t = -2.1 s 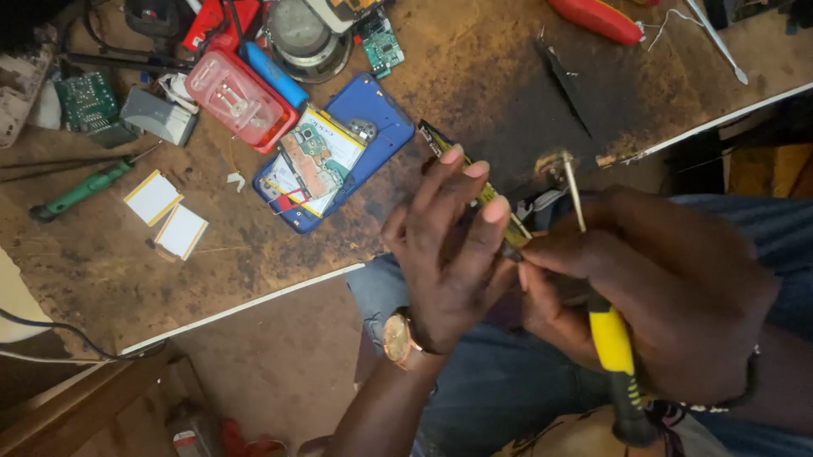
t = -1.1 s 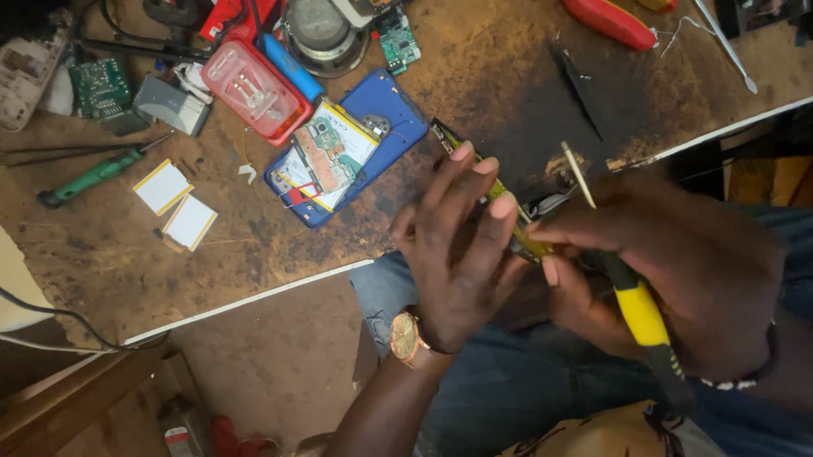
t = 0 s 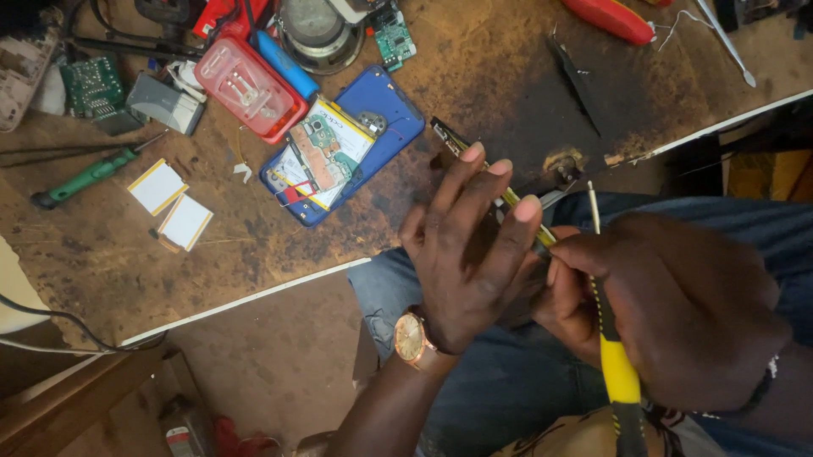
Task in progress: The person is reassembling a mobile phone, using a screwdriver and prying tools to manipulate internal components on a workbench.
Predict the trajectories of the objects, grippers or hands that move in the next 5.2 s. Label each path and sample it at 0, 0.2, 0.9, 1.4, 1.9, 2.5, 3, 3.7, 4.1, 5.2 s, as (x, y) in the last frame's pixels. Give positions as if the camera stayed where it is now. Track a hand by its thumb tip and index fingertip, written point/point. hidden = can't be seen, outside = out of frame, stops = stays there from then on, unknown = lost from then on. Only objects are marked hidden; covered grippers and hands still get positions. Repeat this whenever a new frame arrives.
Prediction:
phone with yellow VILLAONTEL film: (498, 189) (495, 189) (490, 188) (490, 186) (489, 183) (490, 183) (496, 188) (502, 191) (499, 192) (458, 192)
yellow and black screwdriver: (616, 355) (619, 350) (662, 297) (617, 314) (643, 321) (647, 316) (629, 351) (635, 327) (635, 324) (723, 185)
left hand: (534, 216)/(526, 204) (532, 211)/(523, 203) (532, 228)/(510, 200) (529, 247)/(489, 197) (527, 242)/(491, 194) (527, 230)/(495, 196) (528, 212)/(508, 201) (520, 232)/(513, 205) (529, 230)/(515, 207) (512, 251)/(403, 165)
right hand: (570, 307)/(558, 245) (577, 308)/(561, 248) (539, 246)/(547, 243) (520, 254)/(520, 228) (550, 292)/(528, 239) (548, 288)/(533, 244) (570, 312)/(555, 240) (542, 267)/(556, 261) (542, 264)/(552, 254) (641, 91)/(630, 91)

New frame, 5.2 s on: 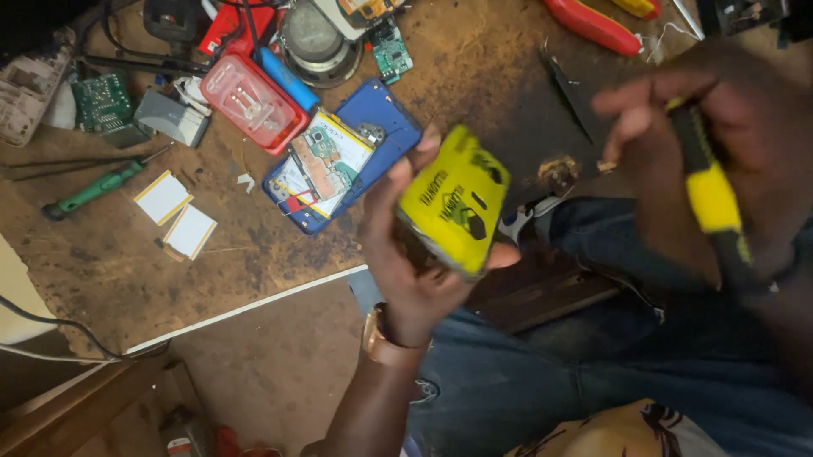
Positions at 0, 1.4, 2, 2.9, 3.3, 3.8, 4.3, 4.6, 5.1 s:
phone with yellow VILLAONTEL film: (455, 201) (465, 286) (486, 287) (491, 289) (495, 289) (509, 285) (498, 283) (490, 243) (491, 242)
yellow and black screwdriver: (709, 190) (623, 239) (579, 290) (582, 305) (613, 287) (572, 263) (630, 213) (674, 164) (666, 283)
left hand: (508, 257)/(402, 175) (413, 250)/(497, 208) (441, 254)/(497, 197) (447, 257)/(501, 199) (450, 265)/(506, 203) (521, 238)/(534, 214) (484, 231)/(517, 206) (473, 286)/(459, 161) (503, 284)/(454, 213)
right hand: (628, 102)/(618, 102) (533, 212)/(525, 175) (493, 225)/(527, 284) (516, 261)/(492, 229) (537, 226)/(533, 260) (547, 170)/(564, 216) (551, 169)/(567, 165) (581, 112)/(617, 91) (560, 275)/(524, 254)

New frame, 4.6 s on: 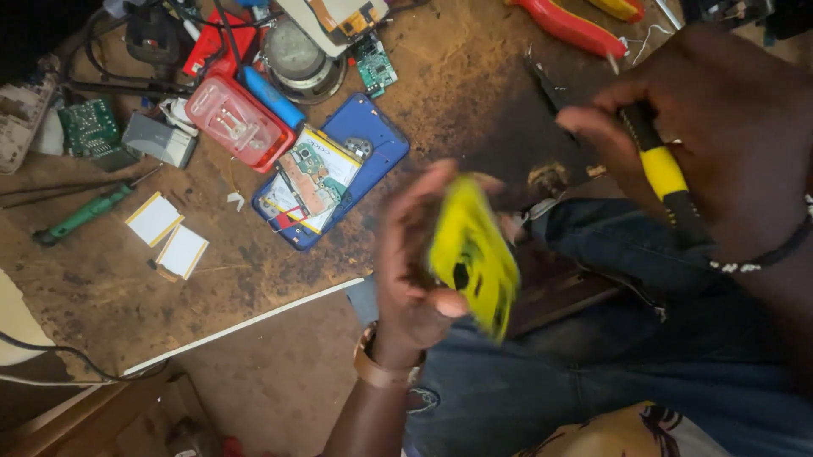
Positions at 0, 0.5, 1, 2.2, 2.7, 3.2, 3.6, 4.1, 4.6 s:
phone with yellow VILLAONTEL film: (474, 258) (475, 256) (491, 264) (459, 321) (463, 326) (466, 326) (468, 327) (474, 328) (481, 334)
yellow and black screwdriver: (661, 168) (654, 290) (655, 303) (654, 296) (665, 302) (669, 314) (671, 321) (634, 325) (622, 320)
left hand: (458, 303)/(442, 176) (490, 297)/(436, 230) (522, 309)/(468, 251) (381, 283)/(459, 221) (394, 294)/(479, 226) (398, 288)/(487, 231) (398, 289)/(470, 238) (406, 292)/(474, 240) (423, 293)/(486, 248)
right hand: (566, 118)/(601, 96) (550, 284)/(513, 264) (533, 299)/(506, 278) (591, 306)/(536, 246) (598, 312)/(547, 264) (599, 333)/(547, 270) (595, 327)/(543, 271) (563, 333)/(519, 273) (573, 305)/(539, 264)

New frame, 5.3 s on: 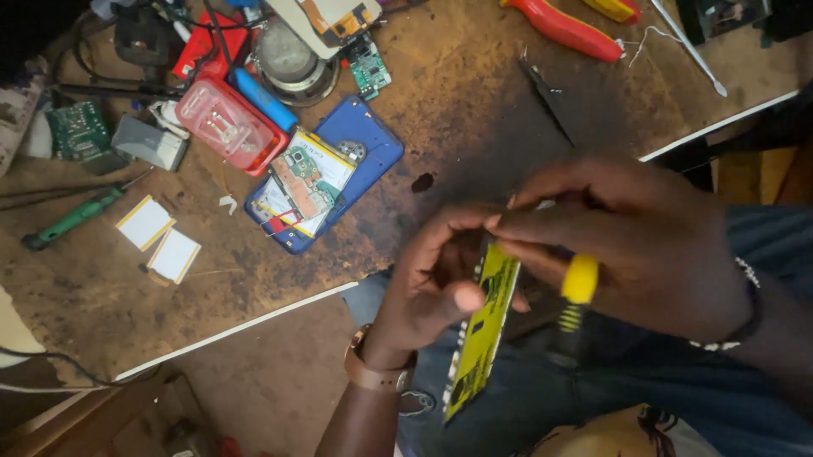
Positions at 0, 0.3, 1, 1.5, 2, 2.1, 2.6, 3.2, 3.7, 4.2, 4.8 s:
phone with yellow VILLAONTEL film: (483, 328) (482, 316) (483, 314) (483, 313) (455, 305) (442, 300) (435, 304) (467, 323) (479, 327) (475, 320) (491, 322)
yellow and black screwdriver: (581, 277) (562, 263) (538, 265) (559, 252) (618, 216) (636, 209) (644, 144) (570, 230) (557, 205) (563, 204) (567, 239)
left hand: (475, 296)/(503, 225) (488, 276)/(501, 215) (496, 259)/(509, 217) (496, 264)/(509, 217) (435, 242)/(492, 213) (410, 233)/(471, 210) (396, 236)/(472, 214) (443, 274)/(496, 235) (461, 283)/(508, 250) (463, 274)/(510, 244) (488, 281)/(512, 238)
right hand: (509, 255)/(505, 221) (507, 235)/(511, 217) (522, 214)/(535, 243) (502, 233)/(531, 245) (540, 202)/(557, 192) (550, 189)/(575, 185) (562, 136)/(603, 8) (505, 239)/(482, 212) (498, 243)/(491, 237) (500, 241)/(496, 237) (498, 240)/(502, 237)

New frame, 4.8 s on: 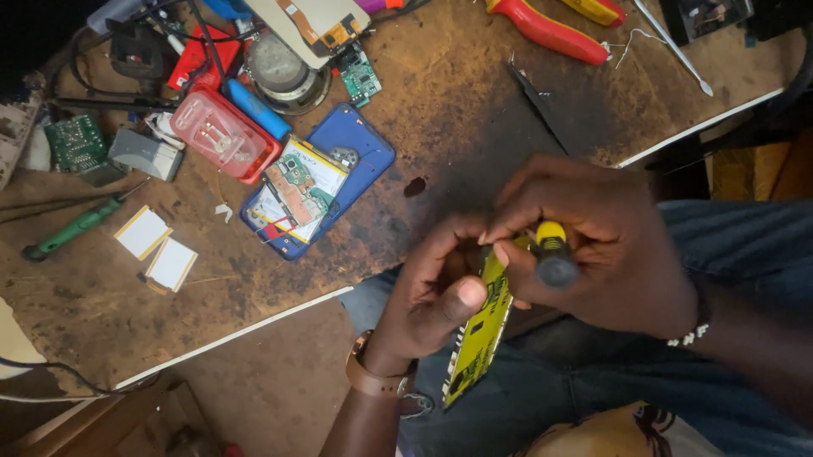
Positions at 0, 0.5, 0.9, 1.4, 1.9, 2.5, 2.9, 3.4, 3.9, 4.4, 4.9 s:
phone with yellow VILLAONTEL film: (480, 325) (483, 323) (465, 322) (469, 304) (471, 299) (474, 293) (469, 291) (434, 311) (430, 316) (450, 317) (437, 291)
yellow and black screwdriver: (551, 241) (570, 239) (560, 230) (517, 245) (532, 223) (541, 178) (542, 172) (674, 32) (636, 63) (528, 213) (583, 292)
left hand: (475, 285)/(500, 242) (479, 291)/(507, 251) (446, 277)/(501, 241) (466, 268)/(473, 208) (461, 255)/(467, 206) (467, 250)/(476, 206) (453, 248)/(468, 202) (373, 256)/(467, 224) (367, 258)/(458, 233) (410, 264)/(486, 238) (377, 244)/(430, 225)
right hand: (485, 244)/(488, 241) (487, 268)/(488, 248) (509, 230)/(485, 213) (472, 219)/(485, 213) (461, 221)/(487, 225) (466, 198)/(477, 202) (468, 197)/(484, 202) (639, 79)/(638, 82) (552, 95)/(643, 118) (497, 239)/(472, 203) (497, 298)/(489, 268)

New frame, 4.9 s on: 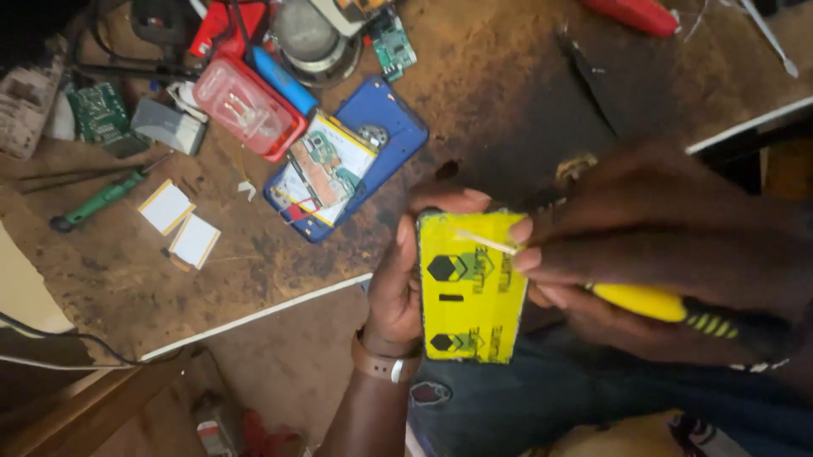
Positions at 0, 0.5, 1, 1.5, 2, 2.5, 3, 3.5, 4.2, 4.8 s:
phone with yellow VILLAONTEL film: (471, 287) (475, 297) (483, 305) (489, 312) (488, 310) (492, 313) (496, 315) (494, 314) (488, 310) (486, 314)
yellow and black screwdriver: (642, 300) (614, 318) (639, 289) (655, 265) (659, 355) (660, 320) (666, 284) (669, 260) (670, 338) (656, 331)
left hand: (407, 233)/(466, 214) (414, 238)/(475, 220) (430, 244)/(502, 227) (439, 251)/(519, 235) (433, 242)/(521, 221) (440, 243)/(523, 227) (447, 244)/(518, 218) (441, 242)/(531, 194) (431, 241)/(542, 201) (434, 229)/(539, 219)
right hand: (537, 297)/(533, 265) (581, 333)/(507, 259) (604, 309)/(530, 263) (558, 277)/(541, 239) (595, 344)/(529, 290) (611, 345)/(526, 282) (594, 314)/(535, 271) (540, 264)/(503, 283) (586, 330)/(526, 291) (585, 347)/(518, 292)

